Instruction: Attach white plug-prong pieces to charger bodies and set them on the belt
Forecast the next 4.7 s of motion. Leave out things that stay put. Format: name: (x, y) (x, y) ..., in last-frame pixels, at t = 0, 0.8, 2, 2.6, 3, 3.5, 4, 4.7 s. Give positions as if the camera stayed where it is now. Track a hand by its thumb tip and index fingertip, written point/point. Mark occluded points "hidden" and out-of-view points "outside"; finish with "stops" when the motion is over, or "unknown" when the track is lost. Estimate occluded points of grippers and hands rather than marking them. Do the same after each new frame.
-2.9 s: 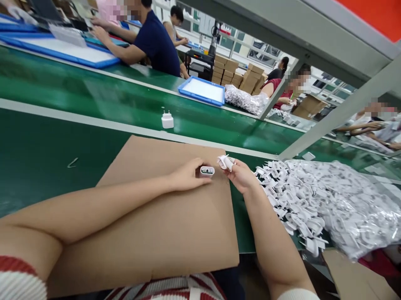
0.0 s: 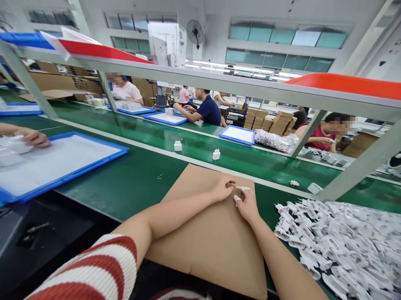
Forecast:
white charger body: (216, 156) hidden (238, 179) (242, 185) (243, 185) (242, 181) (239, 174) (250, 180)
white plug-prong piece: (217, 151) hidden (246, 183) (252, 188) (255, 187) (258, 186) (263, 183) (272, 185)
small circuit board with white cover: hidden hidden (236, 188) (238, 194) (239, 195) (240, 190) (243, 189) (244, 191)
right hand: (236, 197)/(235, 188) (233, 198)/(234, 190) (243, 189)/(243, 188) (245, 194)/(244, 198) (245, 196)/(245, 198) (249, 195)/(245, 197) (254, 194)/(250, 194) (255, 196)/(251, 196)

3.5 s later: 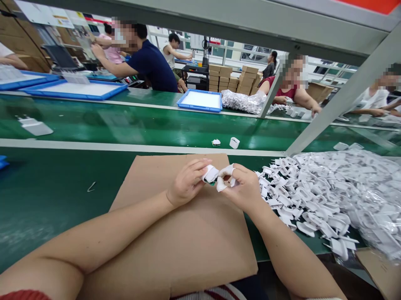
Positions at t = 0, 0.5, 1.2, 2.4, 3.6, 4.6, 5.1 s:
white charger body: (206, 173) (199, 164) (217, 171) (222, 173) (216, 169) stops
white plug-prong piece: (232, 181) (239, 177) (253, 179) hidden (249, 173) (231, 181) (227, 177)
white charger body: (234, 142) (234, 142) (234, 142) (234, 142) (234, 142) (234, 142) (152, 135)
left hand: (206, 178)/(210, 171) (203, 170)/(201, 154) (203, 179)/(214, 163) (203, 179)/(215, 165) (208, 178)/(213, 161) (195, 156)/(201, 140) (161, 139)/(154, 131)
right hand: (224, 178)/(220, 181) (229, 176)/(224, 178) (231, 178)/(226, 180) (227, 177)/(231, 186) (222, 175)/(219, 168) (214, 178)/(212, 170) (218, 175)/(217, 171)

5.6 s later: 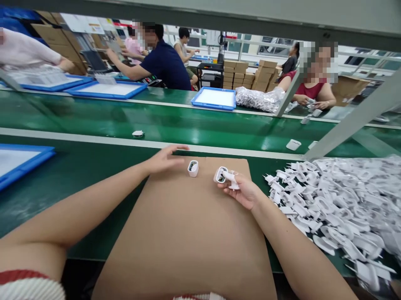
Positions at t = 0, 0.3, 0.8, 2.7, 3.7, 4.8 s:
white charger body: (221, 175) (218, 176) (218, 180) (224, 173) (222, 185) (208, 185)
white plug-prong piece: (234, 184) (232, 184) (236, 189) (235, 185) (235, 169) (209, 184)
small circuit board with white cover: (222, 177) (220, 177) (220, 183) hidden (224, 185) hidden
small circuit board with white cover: (138, 133) (132, 131) (170, 151) hidden hidden hidden
left hand: (186, 160)/(187, 150) (144, 128)/(135, 133) (169, 156)/(172, 145) (233, 183)/(228, 158) (222, 191)/(226, 182) (219, 190)/(213, 187)
right hand: (223, 174)/(222, 172) (222, 176)/(221, 174) (222, 183)/(222, 171) (228, 177)/(227, 173) (237, 170)/(240, 164) (222, 183)/(211, 185)

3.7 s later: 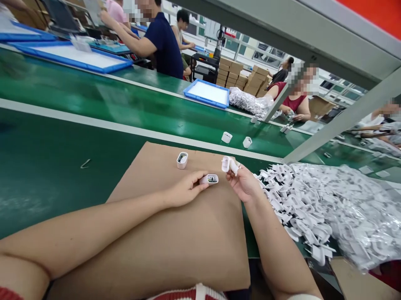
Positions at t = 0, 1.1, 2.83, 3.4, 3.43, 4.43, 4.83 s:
white charger body: (211, 179) (189, 177) hidden (28, 106) stops
white plug-prong piece: (226, 164) (199, 177) hidden (140, 113) stops
white charger body: (227, 137) (227, 137) (227, 137) (173, 113) (175, 113) (199, 181) (197, 179)
white plug-prong piece: hidden hidden (248, 172) (234, 171) (233, 170) (191, 178) (192, 178)
left hand: (210, 185)/(214, 176) (207, 184)/(201, 180) unknown
right hand: (227, 165)/(230, 160) (210, 177)/(200, 178) (251, 174)/(247, 167) (230, 169)/(227, 163) (231, 167)/(227, 162) (208, 177)/(205, 174) (211, 178)/(204, 175)

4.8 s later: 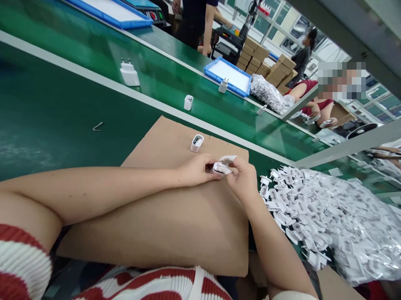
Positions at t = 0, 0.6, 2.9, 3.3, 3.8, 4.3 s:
white charger body: (215, 168) (212, 170) (92, 49) stops
white charger body: (189, 103) (189, 103) (243, 173) (233, 178) (221, 172) (226, 179)
white plug-prong piece: (220, 167) (216, 169) (82, 29) stops
white plug-prong piece: hidden hidden (288, 189) (246, 175) (225, 171) (229, 176)
left hand: (223, 178)/(217, 173) (222, 178)/(218, 174) (221, 162)/(223, 151) (225, 179)/(227, 167) (225, 178)/(219, 175) (225, 178)/(221, 176)
right hand: (226, 170)/(220, 165) (226, 170)/(221, 165) (249, 166)/(246, 161) (235, 169)/(231, 165) (230, 172)/(223, 173) (229, 174)/(223, 171)

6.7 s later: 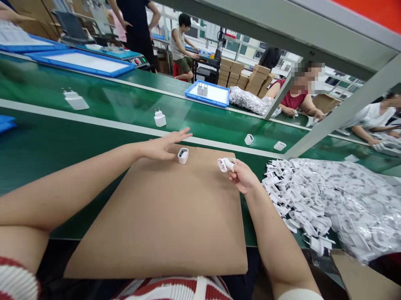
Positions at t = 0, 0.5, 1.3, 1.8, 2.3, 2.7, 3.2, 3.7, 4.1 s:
white charger body: (183, 155) (209, 176) (198, 175) (205, 175) (190, 125) (178, 117) (155, 114) stops
white charger body: (249, 139) (249, 139) (249, 139) (249, 139) (249, 139) (249, 139) (215, 129) (185, 120) (188, 152)
white plug-prong piece: (224, 165) (221, 176) (193, 171) (202, 171) (190, 121) (175, 111) (153, 107) stops
white plug-prong piece: hidden hidden hidden hidden hidden hidden (234, 163) (209, 171) (219, 162)
left hand: (180, 154)/(190, 136) (212, 184)/(211, 171) (211, 181)/(206, 180) (213, 179)/(209, 175) (199, 127)/(192, 127) (193, 118)/(185, 114) (207, 138)/(210, 127) (199, 131)/(206, 121) (200, 158)/(205, 150)
right hand: (224, 166)/(225, 162) (220, 166)/(223, 161) (216, 174)/(209, 177) (216, 177)/(217, 157) (267, 208)/(280, 203) (259, 186)/(263, 173) (232, 162)/(231, 160) (209, 170)/(210, 169) (213, 164)/(215, 161)

